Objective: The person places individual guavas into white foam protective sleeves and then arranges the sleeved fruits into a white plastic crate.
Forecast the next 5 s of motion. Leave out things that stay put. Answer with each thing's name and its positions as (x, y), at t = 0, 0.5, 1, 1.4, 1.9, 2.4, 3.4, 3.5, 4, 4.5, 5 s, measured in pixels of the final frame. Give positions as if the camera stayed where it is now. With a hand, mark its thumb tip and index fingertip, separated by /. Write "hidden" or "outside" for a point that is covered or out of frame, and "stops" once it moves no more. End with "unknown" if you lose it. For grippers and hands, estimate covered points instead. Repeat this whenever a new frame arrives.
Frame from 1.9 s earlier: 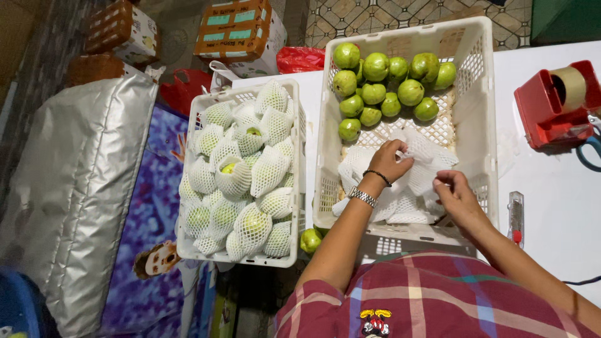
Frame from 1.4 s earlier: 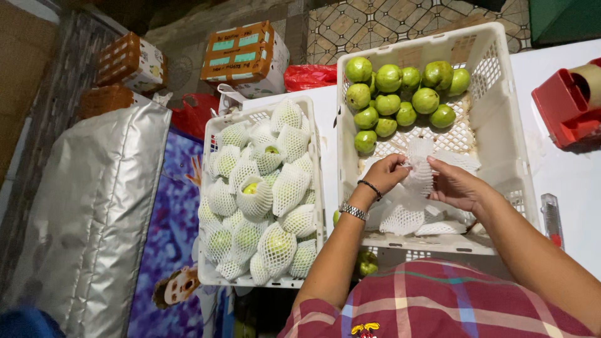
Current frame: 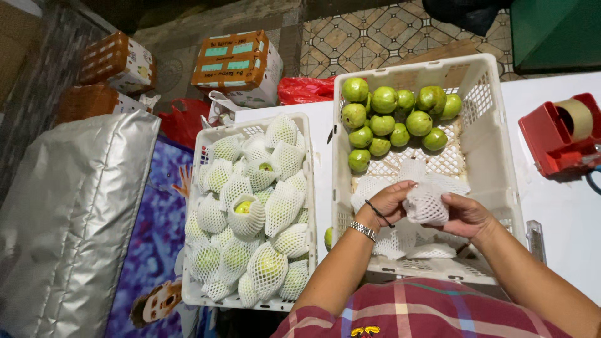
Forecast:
green guava: (355, 90) (357, 91) (363, 91) (381, 130) (402, 192) (405, 206) (386, 221) (384, 225) (390, 230) (397, 224) (400, 224)
white foam net sleeve: (425, 204) (424, 183) (425, 189) (399, 230) (391, 247) (418, 232) (413, 243) (414, 246) (412, 246) (401, 225) (401, 226)
left hand: (418, 188)/(420, 189) (372, 106)/(357, 91) (368, 104)/(354, 81) (378, 122)/(378, 125) (390, 190)/(392, 186) (400, 200)/(400, 205) (385, 218)/(357, 201) (388, 222)/(369, 217) (388, 238)/(370, 240) (372, 218)/(364, 212) (367, 237)/(370, 203)
right hand: (441, 195)/(422, 194) (458, 174)/(423, 172) (440, 185)/(428, 181) (412, 224)/(399, 218) (399, 235)/(384, 225) (423, 200)/(421, 194) (418, 203)/(411, 202) (416, 205)/(409, 205) (408, 213)/(402, 211) (417, 207)/(408, 207) (423, 206)/(415, 211)

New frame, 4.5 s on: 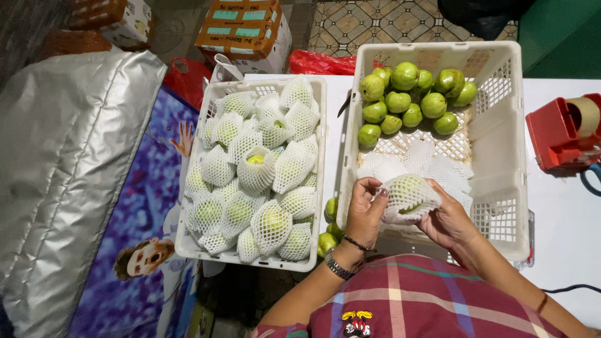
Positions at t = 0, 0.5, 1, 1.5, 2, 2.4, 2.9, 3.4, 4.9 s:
green guava: (406, 197) (406, 200) (403, 200) (404, 197) (401, 192) (396, 191) (289, 183) (212, 190) (221, 188)
white foam net sleeve: (409, 199) (405, 202) (403, 203) (404, 199) (401, 194) (396, 192) (289, 183) (211, 188) (221, 188)
left hand: (384, 188)/(375, 182) (386, 199)/(387, 171) (418, 226)/(389, 176) (416, 222)/(384, 179) (414, 217)/(384, 178) (412, 218)/(378, 173) (312, 194)/(266, 179) (231, 193)/(190, 188) (374, 105)/(373, 72)
right hand: (425, 184)/(416, 184) (430, 184)/(422, 189) (422, 183)/(417, 189) (417, 186)/(415, 188) (423, 178)/(406, 176) (417, 179)/(401, 178) (410, 188)/(394, 193) (404, 190)/(391, 196) (385, 203)/(382, 207)

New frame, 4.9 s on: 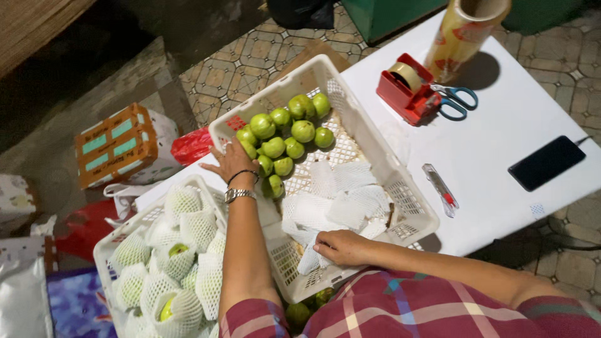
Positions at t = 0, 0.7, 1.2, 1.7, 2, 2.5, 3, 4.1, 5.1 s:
green guava: (245, 150) (278, 185) (318, 219) (348, 181) (353, 179) (354, 180) (348, 178) (341, 194) (334, 199)
white foam net sleeve: hidden hidden hidden (340, 215) (340, 215) (343, 218) (326, 215) (338, 208) (328, 216)
left hand: (254, 164)/(234, 139) (295, 199)/(266, 177) (334, 236)/(305, 211) (287, 215)/(275, 201) (294, 199)/(294, 191) (337, 205)/(332, 204) (319, 216)/(325, 198) (325, 194)/(320, 184) (312, 193)/(307, 195)
right hand: (315, 248)/(318, 248) (321, 212)/(315, 216) (319, 204)/(309, 210) (349, 169)/(347, 168) (358, 165)/(350, 170) (365, 163)/(356, 167) (357, 166)/(350, 165) (338, 189)/(331, 180) (339, 184)/(327, 183)

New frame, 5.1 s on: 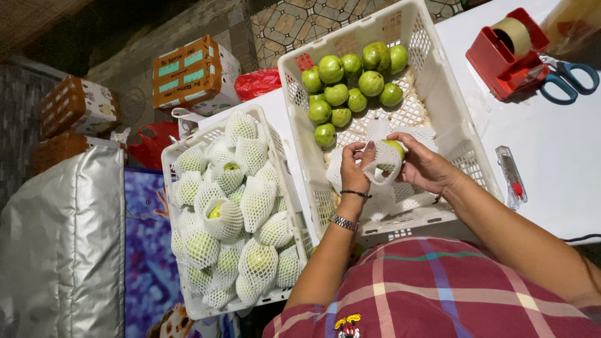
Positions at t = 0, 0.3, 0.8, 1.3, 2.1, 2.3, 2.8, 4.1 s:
green guava: (391, 153) (393, 144) (395, 140) (387, 146) (383, 166) (384, 168) (386, 172) (388, 165)
white foam net sleeve: (382, 164) (387, 166) (401, 185) (398, 180) (390, 173) (390, 173) (389, 173) (391, 165)
left hand: (370, 142)/(363, 145) (377, 149)/(377, 154) (398, 168)/(393, 154) (392, 156)/(388, 150) (373, 143)/(371, 140) (373, 141)/(368, 137) (376, 145)/(371, 140) (411, 180)/(375, 142)
right hand: (401, 137)/(387, 136) (405, 141)/(396, 128) (403, 133)/(385, 138) (397, 141)/(389, 139) (390, 156)/(378, 151) (393, 152)/(379, 150) (398, 142)/(387, 159) (400, 149)/(395, 153)

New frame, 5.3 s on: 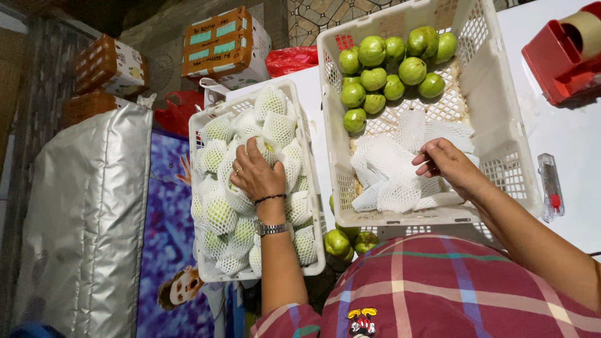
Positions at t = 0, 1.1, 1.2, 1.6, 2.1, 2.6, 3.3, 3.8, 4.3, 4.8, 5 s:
green guava: (263, 153) (259, 149) (258, 149) (230, 116) (226, 128) (227, 135) stops
white foam net sleeve: (263, 153) (259, 149) (258, 149) (231, 116) (226, 128) (227, 135) stops
long white foam net sleeve: (391, 161) (391, 161) (391, 161) (391, 161) (391, 161) (391, 161) (391, 161) (403, 161) (401, 155) (404, 160) (413, 164)
left hand: (277, 166)/(252, 139) (288, 160)/(267, 133) (287, 162)/(270, 133) (246, 126)/(220, 110) (243, 133)/(221, 122) (284, 100)/(264, 75) (389, 150)/(386, 145) (404, 149)/(400, 142) (397, 138)/(401, 127) (421, 150)/(424, 141) (434, 145)/(440, 139)
right hand: (429, 144)/(423, 149) (431, 145)/(425, 150) (431, 145)/(425, 152) (432, 144)/(427, 152) (433, 145)/(428, 152) (433, 147)/(427, 152) (431, 146)/(426, 151) (440, 141)/(434, 144) (464, 130)/(460, 131) (442, 146)/(440, 148) (449, 153)/(439, 148)

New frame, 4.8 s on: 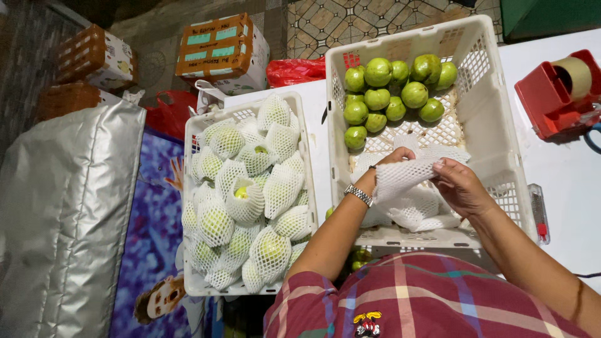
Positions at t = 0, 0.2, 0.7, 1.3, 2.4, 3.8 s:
long white foam net sleeve: (404, 177) (414, 180) (423, 166) (394, 168) (414, 211) (445, 187)
green guava: (377, 72) (377, 72) (377, 72) (368, 68) (389, 185) (409, 186)
left hand: (414, 167)/(417, 159) (427, 163)/(432, 159) (407, 109)/(405, 93) (384, 87)/(372, 60) (394, 171)/(391, 166) (416, 175)/(404, 172)
right hand: (436, 165)/(433, 167) (442, 172)/(433, 167) (446, 178)/(426, 166) (414, 188)/(404, 183) (418, 181)/(412, 172) (438, 150)/(428, 149)

